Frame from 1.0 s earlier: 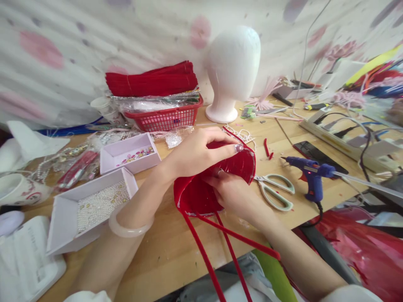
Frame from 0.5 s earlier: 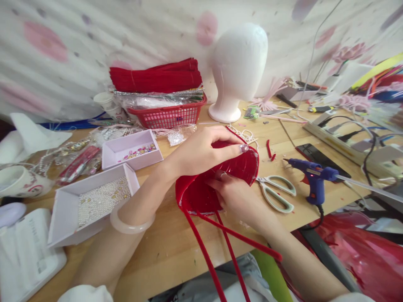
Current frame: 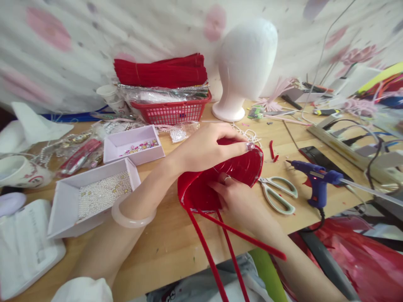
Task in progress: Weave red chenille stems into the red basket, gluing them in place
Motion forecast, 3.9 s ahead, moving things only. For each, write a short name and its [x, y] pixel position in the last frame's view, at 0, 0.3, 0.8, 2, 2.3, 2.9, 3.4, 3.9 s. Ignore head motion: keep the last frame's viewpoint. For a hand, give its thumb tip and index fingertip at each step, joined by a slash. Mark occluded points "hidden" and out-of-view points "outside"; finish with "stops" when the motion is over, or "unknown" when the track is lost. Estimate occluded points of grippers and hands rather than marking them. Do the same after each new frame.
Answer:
red woven chenille basket: [217, 177] [218, 177] [219, 177] [220, 176] [219, 176] [218, 177] [208, 170] [210, 173]
left hand: [248, 146]/[250, 146] [246, 146]/[251, 150] [247, 146]/[250, 150] [248, 146]/[249, 152] [248, 147]/[249, 152] [246, 146]/[250, 146] [260, 177]/[247, 179] [266, 162]/[247, 173]
right hand: [220, 194]/[208, 190] [220, 198]/[210, 194] [227, 203]/[214, 202] [227, 209]/[219, 214] [232, 213]/[217, 216] [242, 195]/[230, 192] [282, 187]/[257, 178] [269, 192]/[259, 180]

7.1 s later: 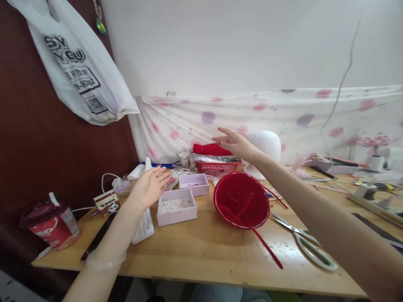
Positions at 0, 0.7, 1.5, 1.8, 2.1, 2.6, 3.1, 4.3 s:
bundle of red chenille stems: [212, 149] [212, 149] [212, 149] [212, 149] [212, 149] [219, 146] [218, 134] [240, 137]
left hand: [163, 168]/[169, 167] [203, 148]/[222, 149] [197, 144]/[198, 148] [205, 147]/[202, 142] [206, 154]/[207, 144] [207, 144]/[208, 141] [208, 137]/[211, 130] [226, 146]/[227, 138]
right hand: [211, 137]/[211, 135] [203, 150]/[213, 159] [243, 139]/[253, 141] [239, 132]/[242, 135] [236, 129]/[232, 128] [219, 145]/[215, 134] [223, 140]/[220, 129] [245, 142]/[246, 134]

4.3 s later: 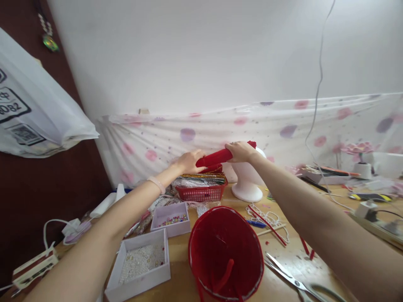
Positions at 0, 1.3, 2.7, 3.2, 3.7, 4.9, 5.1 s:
bundle of red chenille stems: [220, 156] [223, 174] hidden [237, 176] [240, 172] [261, 167] [265, 166]
left hand: [204, 168]/[205, 159] [172, 170]/[174, 182] [240, 180]/[232, 183] [239, 194]/[224, 205] [229, 188]/[209, 202] [237, 203]/[232, 216] [224, 181]/[226, 192]
right hand: [227, 161]/[227, 152] [243, 185]/[243, 180] unknown

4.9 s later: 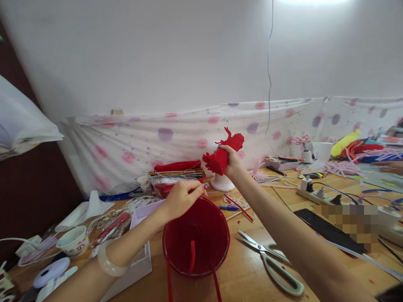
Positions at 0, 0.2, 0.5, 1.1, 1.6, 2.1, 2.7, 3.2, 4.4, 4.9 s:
bundle of red chenille stems: [223, 153] [226, 152] [223, 149] [225, 152] [224, 157] [225, 156] [227, 161] [231, 154] [230, 188] [223, 200]
left hand: [205, 184]/[202, 196] [194, 168]/[198, 179] [216, 178]/[206, 196] [215, 179]/[216, 213] [229, 202]/[216, 209] [234, 206]/[223, 217] [230, 200]/[221, 217] [225, 196]/[214, 214] [211, 200]/[205, 213] [205, 199]/[201, 208]

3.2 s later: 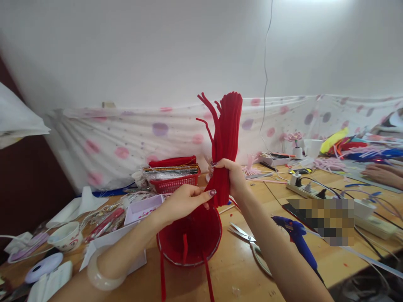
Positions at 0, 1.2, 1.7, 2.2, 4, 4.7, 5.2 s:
red woven chenille basket: [190, 233] [190, 233] [190, 233] [190, 233] [190, 233] [177, 232] [162, 245]
bundle of red chenille stems: [225, 150] [224, 183] [217, 195] [222, 204] stops
left hand: [218, 191]/[207, 208] [203, 195]/[198, 207] [198, 194]/[194, 202] [203, 196]/[199, 212] [172, 210]/[170, 211] [158, 211]/[167, 201] [144, 222]/[152, 207]
right hand: [215, 166]/[216, 161] [229, 196]/[223, 187] [230, 209]/[218, 196] [209, 179]/[205, 180] unknown

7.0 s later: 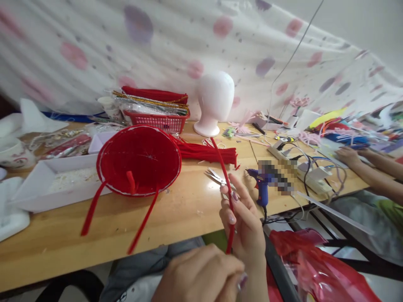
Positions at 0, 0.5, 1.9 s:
single red chenille stem: [230, 196] [246, 222] [240, 218]
left hand: [232, 267]/[243, 265] [229, 228]/[236, 227] [238, 242]/[243, 240]
right hand: [231, 194]/[229, 177] [251, 225]/[251, 202] [241, 222]/[251, 199]

